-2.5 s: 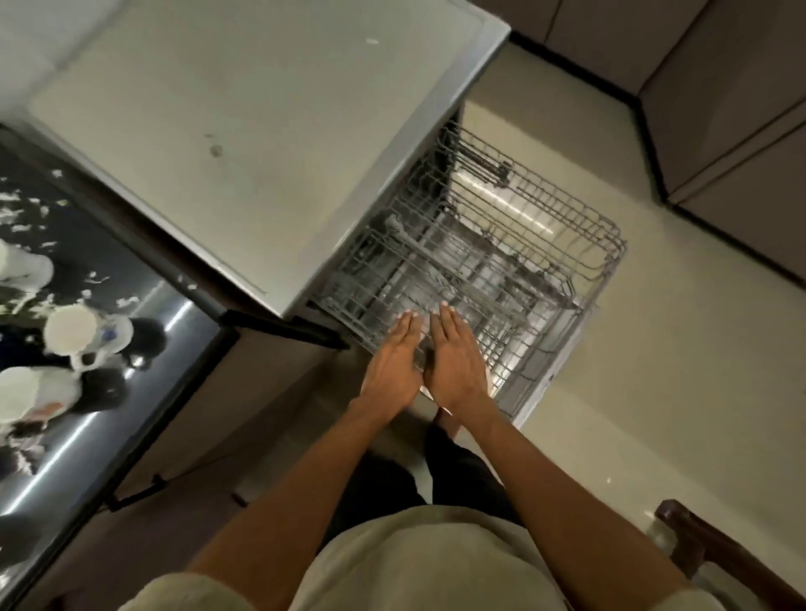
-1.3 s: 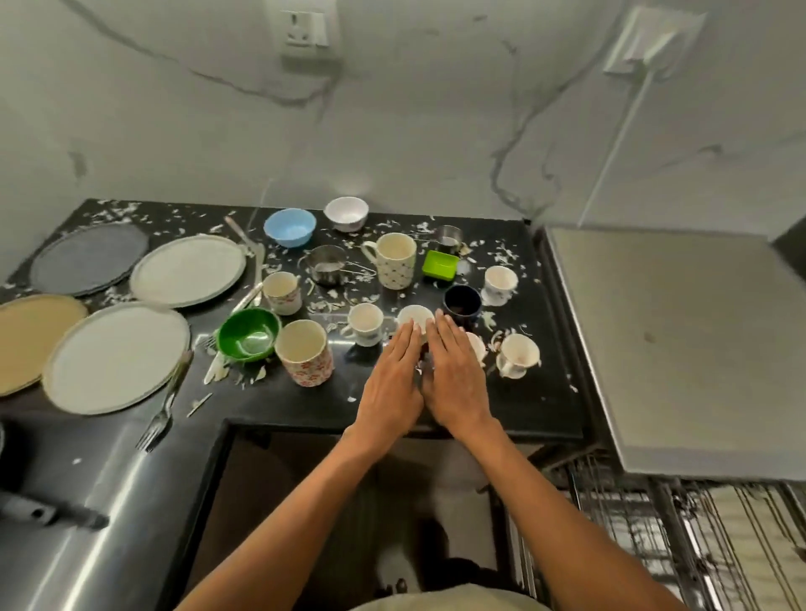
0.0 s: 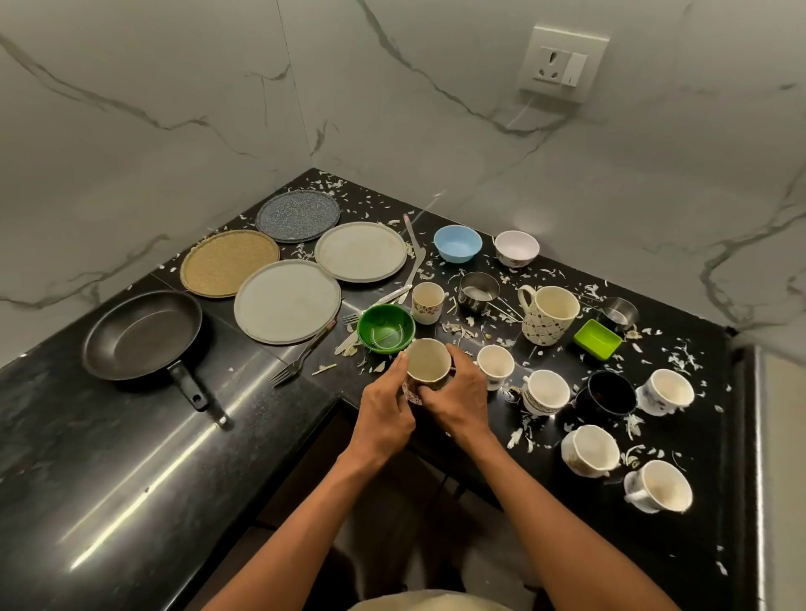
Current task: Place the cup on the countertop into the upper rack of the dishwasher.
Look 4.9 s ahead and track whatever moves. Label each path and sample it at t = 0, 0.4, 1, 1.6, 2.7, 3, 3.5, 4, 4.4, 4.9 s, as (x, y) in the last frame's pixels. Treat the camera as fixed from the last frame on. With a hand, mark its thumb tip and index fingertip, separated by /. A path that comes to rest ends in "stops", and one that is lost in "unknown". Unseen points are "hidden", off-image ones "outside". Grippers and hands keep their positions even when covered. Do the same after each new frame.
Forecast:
white mug with red flowers: (427, 368) (442, 415) (551, 524) outside outside outside outside outside outside outside
left hand: (398, 397)/(402, 348) (425, 443)/(418, 380) (526, 549)/(523, 478) outside outside outside outside outside outside outside
right hand: (414, 379)/(436, 351) (433, 409)/(457, 390) (553, 545)/(592, 514) outside outside outside outside outside outside outside

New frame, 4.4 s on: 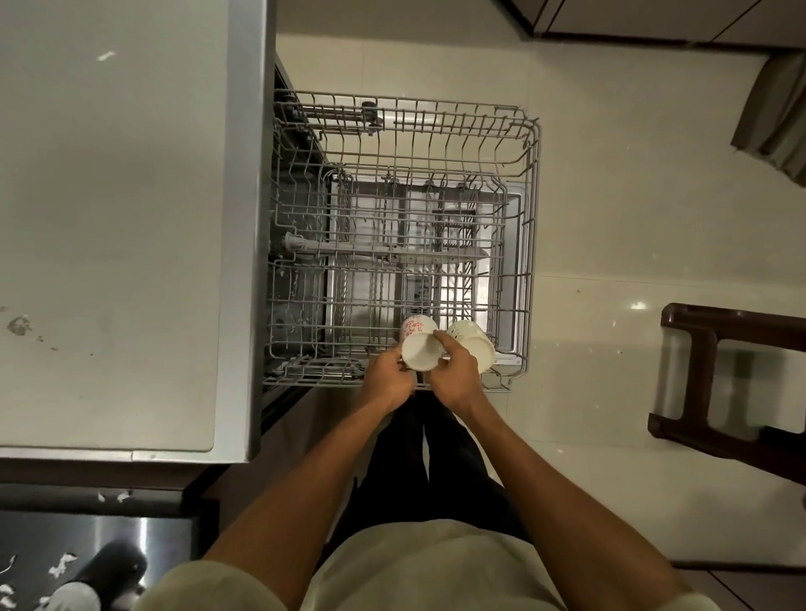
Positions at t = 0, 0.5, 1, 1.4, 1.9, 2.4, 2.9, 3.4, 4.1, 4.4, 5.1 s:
white mug with red flowers: (421, 345) (422, 345) (419, 345) (417, 345) (416, 345) (417, 345) (419, 345) (407, 366) stops
left hand: (409, 383)/(415, 351) (415, 373)/(415, 337) (408, 373)/(411, 337) (405, 375)/(403, 333) (405, 377)/(404, 332) (398, 376)/(410, 327) (399, 377)/(408, 326) (372, 380)/(366, 314) outside outside outside
right hand: (426, 375)/(434, 338) (418, 373)/(438, 337) (424, 374)/(433, 341) (427, 374)/(430, 340) (431, 374)/(431, 337) (465, 377)/(480, 333) (466, 377)/(482, 330) (402, 359)/(394, 304) outside outside outside

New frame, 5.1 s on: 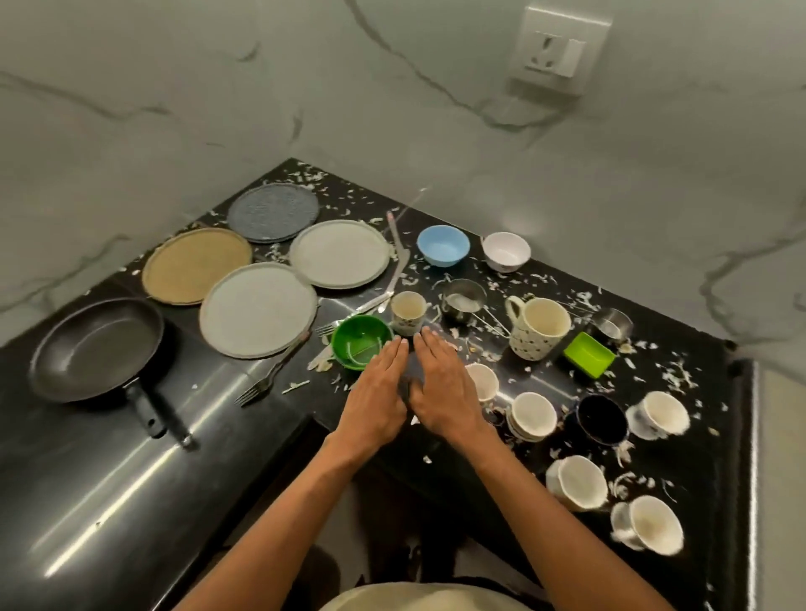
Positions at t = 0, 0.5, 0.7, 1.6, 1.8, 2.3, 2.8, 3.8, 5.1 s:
cream mug with dotted lattice pattern: (538, 329) (538, 329) (538, 329) (536, 321) (541, 322) (578, 331) (648, 398) outside outside
left hand: (396, 380)/(400, 336) (398, 348)/(405, 300) (427, 340)/(436, 291) (490, 349)/(511, 312) (501, 348)/(523, 317) (553, 363)/(555, 301) (632, 435)/(624, 364) outside outside
right hand: (409, 372)/(419, 327) (428, 328)/(434, 289) (458, 320)/(465, 283) (527, 332)/(524, 326) (542, 334)/(531, 333) (608, 328)/(614, 316) (693, 416)/(707, 405) outside outside

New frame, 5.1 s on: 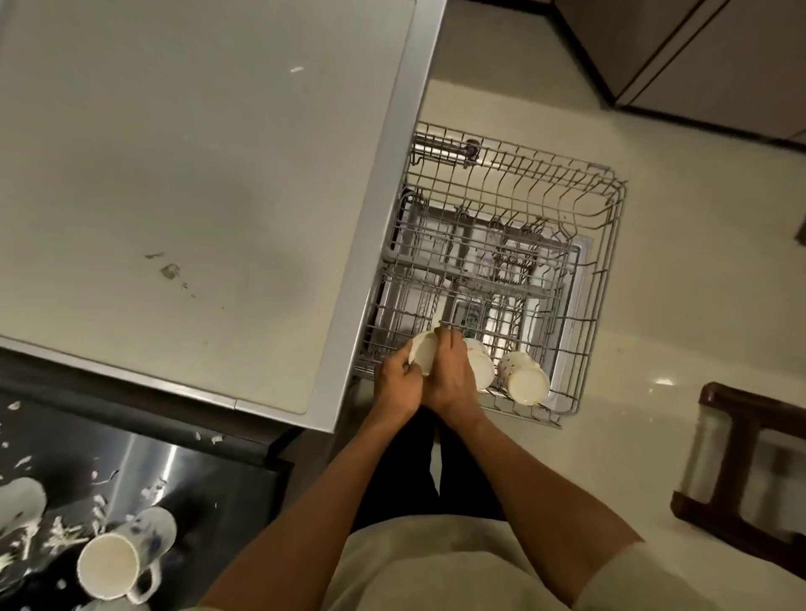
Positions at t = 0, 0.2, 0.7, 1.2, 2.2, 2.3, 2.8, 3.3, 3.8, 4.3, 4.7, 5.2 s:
dark navy cup: (13, 602) (13, 602) (13, 602) (13, 602) (13, 602) (13, 602) (13, 602) (13, 602) (13, 602) (13, 602) (13, 602) outside
left hand: (415, 362)/(415, 338) (415, 361)/(410, 340) (414, 357)/(407, 341) (419, 358)/(410, 343) (424, 370)/(413, 348) (427, 378)/(414, 351) (408, 422)/(396, 378) (330, 534)/(295, 490) outside outside outside outside
right hand: (411, 376)/(432, 340) (413, 373)/(431, 337) (412, 369)/(432, 338) (415, 374)/(434, 339) (420, 382)/(435, 341) (423, 389)/(436, 347) (418, 416)/(414, 363) (335, 520)/(312, 459) outside outside outside outside

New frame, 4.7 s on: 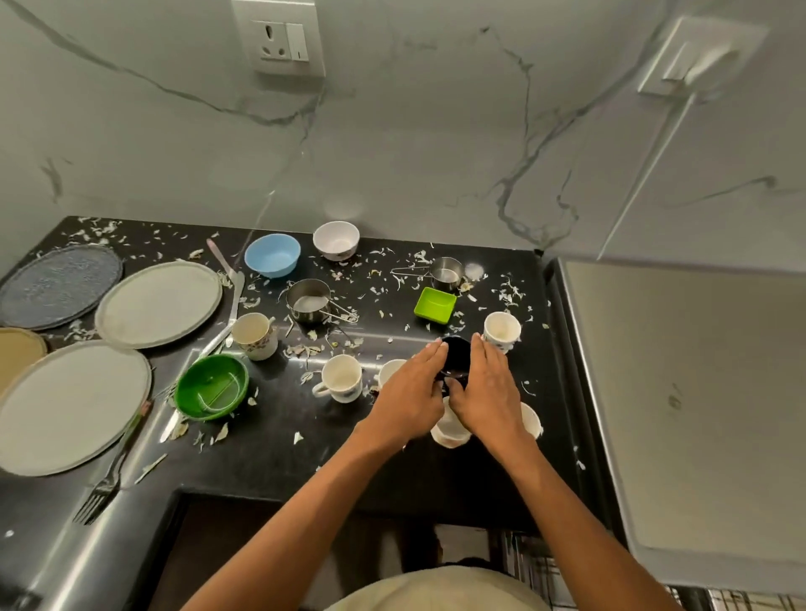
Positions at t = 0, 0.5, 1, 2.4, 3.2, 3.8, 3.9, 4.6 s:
dark navy cup: (456, 357) (452, 356) (476, 347) outside outside (667, 610) (656, 598) (621, 582)
left hand: (437, 380)/(446, 337) (445, 376)/(458, 332) (469, 363)/(458, 320) outside outside outside outside outside
right hand: (452, 378)/(478, 333) (446, 371)/(459, 343) (475, 344)/(511, 333) outside outside outside (652, 605)/outside (608, 576)/(632, 600)

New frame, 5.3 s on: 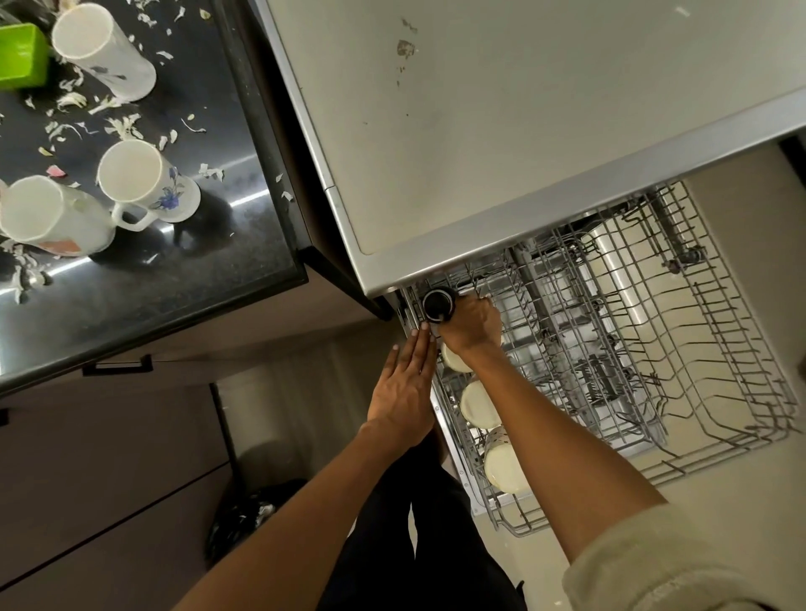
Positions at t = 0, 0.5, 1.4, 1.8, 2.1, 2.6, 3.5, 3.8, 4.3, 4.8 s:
white cup with orange print: (55, 217) (55, 217) (55, 217) (55, 217) (55, 217) (55, 217) (55, 217) (48, 212) (20, 242) (174, 423)
left hand: (421, 392)/(429, 331) (420, 393)/(428, 332) (425, 407)/(430, 344) (417, 438)/(394, 375) (360, 442)/(340, 384) (143, 488)/(102, 425) outside outside outside (115, 475)/(105, 425)
right hand: (429, 311)/(441, 320) (452, 329)/(442, 305) (465, 367)/(474, 329) (411, 416)/(418, 368) (350, 434)/(357, 378) (126, 484)/(119, 416) (12, 258)/outside (14, 232)/(5, 167) outside (94, 480)/(138, 440)

